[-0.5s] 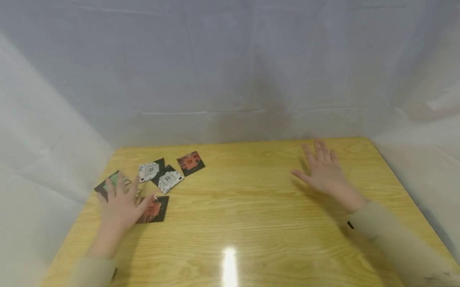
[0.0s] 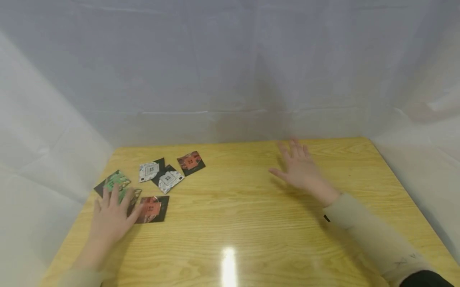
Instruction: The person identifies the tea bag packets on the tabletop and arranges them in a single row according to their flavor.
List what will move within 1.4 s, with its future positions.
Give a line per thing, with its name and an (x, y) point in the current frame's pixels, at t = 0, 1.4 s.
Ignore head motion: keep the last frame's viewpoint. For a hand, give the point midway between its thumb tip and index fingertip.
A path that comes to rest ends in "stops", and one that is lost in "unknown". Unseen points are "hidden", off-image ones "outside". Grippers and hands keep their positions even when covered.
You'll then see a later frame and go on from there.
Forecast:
right hand: (267, 155) (195, 160)

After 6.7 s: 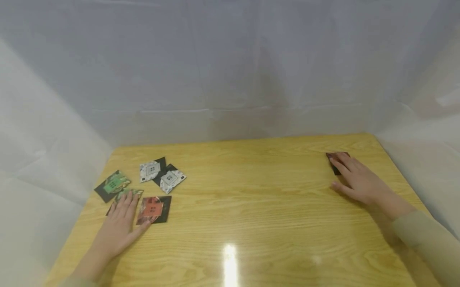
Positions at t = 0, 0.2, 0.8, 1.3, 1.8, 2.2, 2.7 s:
right hand: (321, 171) (308, 169) (267, 166) (228, 177) (190, 195) (163, 210) (155, 225)

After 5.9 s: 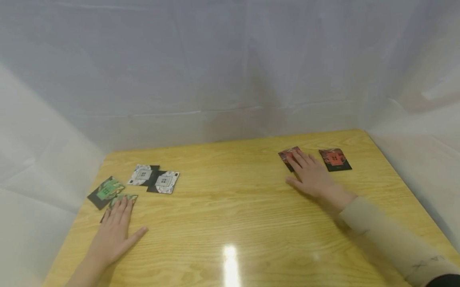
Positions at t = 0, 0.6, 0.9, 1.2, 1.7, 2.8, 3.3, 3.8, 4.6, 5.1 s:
red and black tea packet: (293, 159) (290, 159) (292, 159) (299, 161) stops
right hand: (279, 167) (280, 169) (280, 170) (285, 171) (286, 173) (286, 171) (275, 170) (249, 168) (195, 180) (167, 191)

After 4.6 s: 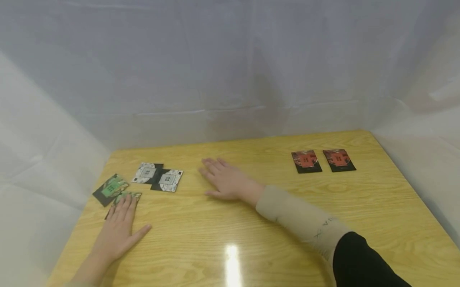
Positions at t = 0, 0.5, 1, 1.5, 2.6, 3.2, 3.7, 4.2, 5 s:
white and black tea packet: (167, 180) (167, 180) (168, 179) (181, 177) (244, 170) (245, 169) (244, 168) (250, 167) (260, 167)
right hand: (198, 179) (170, 189) (167, 199) (184, 194) (247, 186) (217, 172) (219, 174) (233, 180) (242, 177)

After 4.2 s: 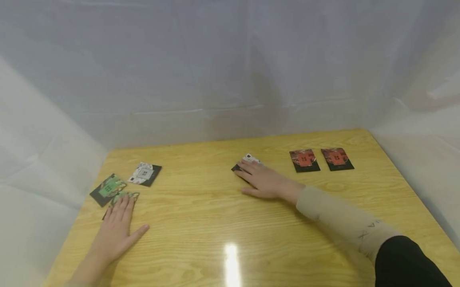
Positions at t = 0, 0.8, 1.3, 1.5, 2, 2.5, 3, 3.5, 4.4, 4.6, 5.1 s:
white and black tea packet: (248, 167) (259, 167) (259, 166) (260, 165) (268, 165) stops
right hand: (232, 179) (241, 177) (240, 178) (245, 178) (257, 177) (261, 177) (262, 178) (262, 178) (257, 175) (249, 173) (221, 170)

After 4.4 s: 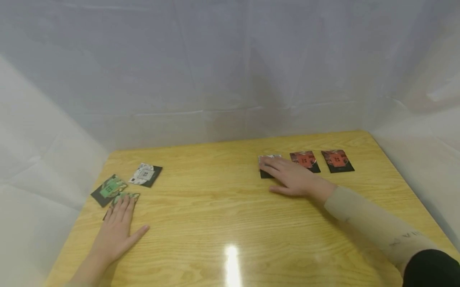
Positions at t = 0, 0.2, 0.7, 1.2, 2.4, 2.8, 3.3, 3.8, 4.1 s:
white and black tea packet: (146, 175) (146, 175) (146, 175) (146, 175) (146, 175) (145, 174) (151, 172) (163, 170) (176, 165)
right hand: (257, 176) (249, 175) (221, 171) (192, 179) (148, 185) (146, 194) (151, 193) (165, 189) (176, 186)

